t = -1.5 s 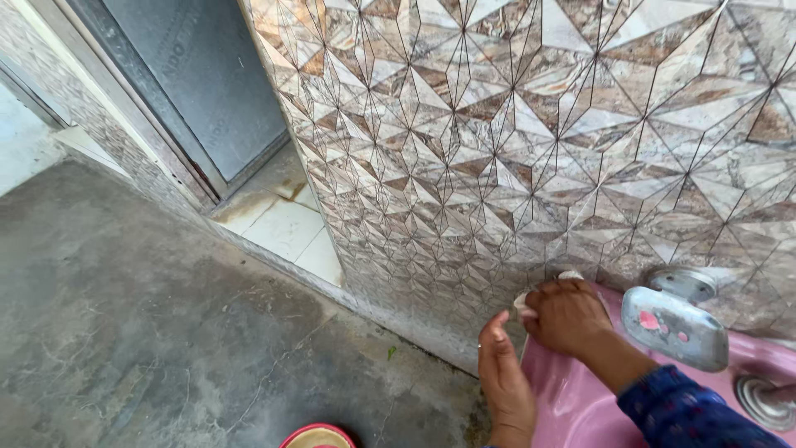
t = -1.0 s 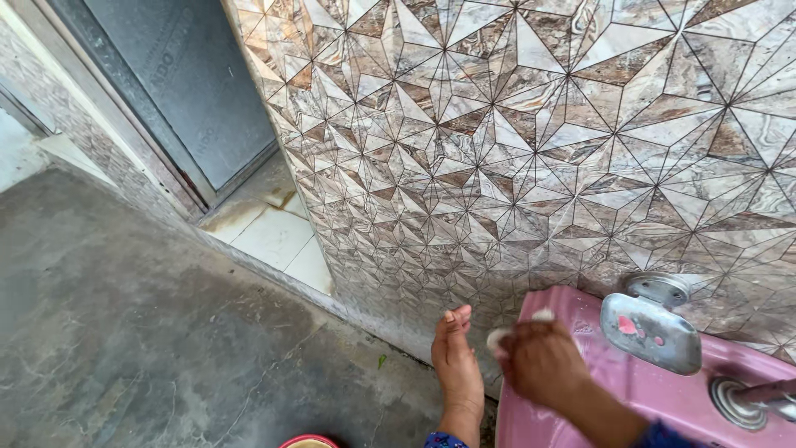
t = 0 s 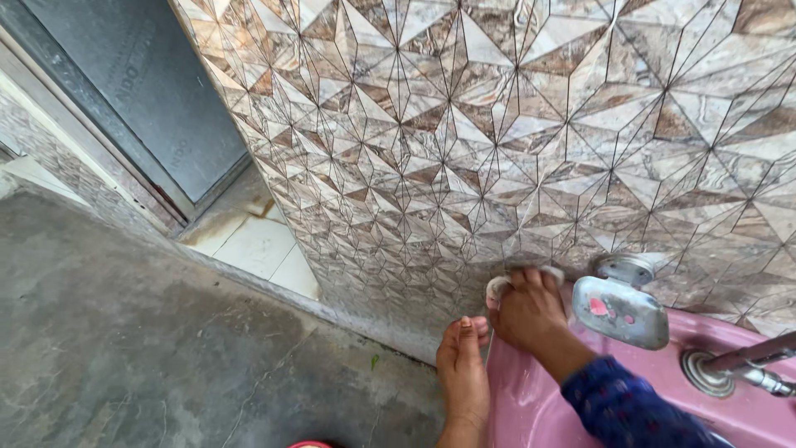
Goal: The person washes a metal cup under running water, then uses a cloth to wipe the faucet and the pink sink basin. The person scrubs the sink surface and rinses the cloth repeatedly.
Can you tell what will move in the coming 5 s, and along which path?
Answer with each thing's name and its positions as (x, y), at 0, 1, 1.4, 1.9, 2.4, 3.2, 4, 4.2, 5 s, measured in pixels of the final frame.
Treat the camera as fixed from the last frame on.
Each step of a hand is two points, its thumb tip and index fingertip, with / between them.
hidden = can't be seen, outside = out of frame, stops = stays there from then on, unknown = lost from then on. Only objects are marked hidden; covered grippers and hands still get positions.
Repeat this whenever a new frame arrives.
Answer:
small white cloth: (520, 283) (526, 332) (532, 304) (525, 315) (537, 307) (523, 290) (539, 307) (536, 350) (533, 353)
left hand: (465, 322)/(483, 325) (438, 329)/(457, 334) (485, 327)/(485, 315) (550, 334)/(517, 301) (551, 325)/(515, 288) (548, 304)/(539, 280) (547, 331)/(519, 296) (532, 370)/(511, 331) (535, 381)/(512, 331)
right hand: (493, 313)/(511, 296) (478, 373)/(484, 347) (497, 323)/(501, 310) (568, 368)/(565, 341) (591, 377)/(586, 338) (579, 338)/(585, 292) (583, 342)/(591, 295) (585, 343)/(592, 295) (577, 340)/(582, 290)

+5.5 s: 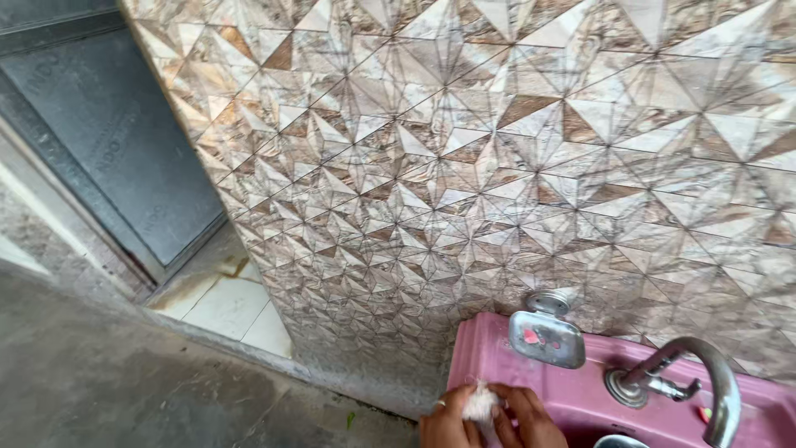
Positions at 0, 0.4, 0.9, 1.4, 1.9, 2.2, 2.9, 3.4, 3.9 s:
small white cloth: (480, 402) (473, 416) (463, 433) (461, 387) (462, 393) (467, 439) (467, 433) outside outside
left hand: (462, 419)/(470, 386) (469, 403)/(477, 377) (423, 384)/(431, 378) (405, 382)/(416, 375) (388, 379)/(400, 371) (389, 377)/(400, 371) (416, 398)/(427, 397) (440, 427)/(450, 425) outside
right hand: (494, 409)/(491, 381) (484, 412)/(480, 377) outside/(437, 421) (437, 427)/(435, 395) (454, 433)/(442, 404) outside outside outside outside

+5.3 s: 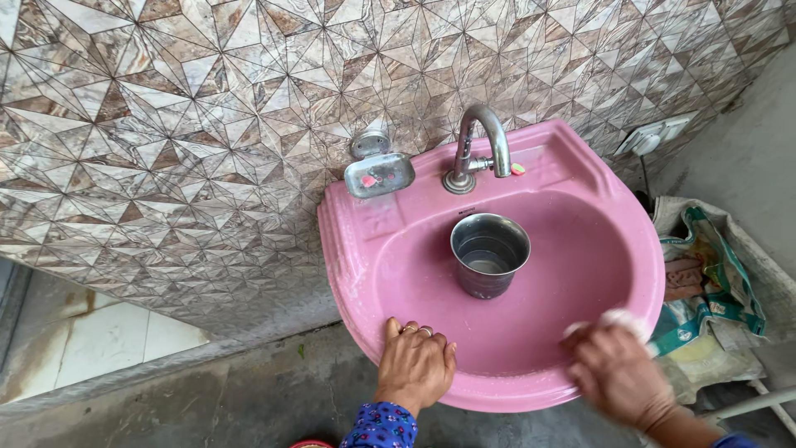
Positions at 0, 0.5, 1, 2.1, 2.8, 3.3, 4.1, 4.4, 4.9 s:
small white cloth: (613, 327) (486, 362) (614, 318) (596, 327) (567, 346) (477, 375) (507, 383) (456, 362) (442, 349)
left hand: (453, 344)/(437, 352) (450, 320)/(439, 305) (452, 330)/(440, 326) (440, 323)/(433, 335) (440, 331)/(432, 338) (402, 318)/(401, 312) (378, 297)/(381, 272) (369, 286)/(363, 249) (363, 272)/(334, 245)
right hand: (569, 366)/(564, 345) (437, 409)/(439, 376) (578, 394)/(569, 345) (560, 379)/(558, 354) (530, 393)/(525, 364) (421, 384)/(428, 359) (442, 369)/(454, 362) (427, 370)/(432, 345) (434, 349)/(438, 334)

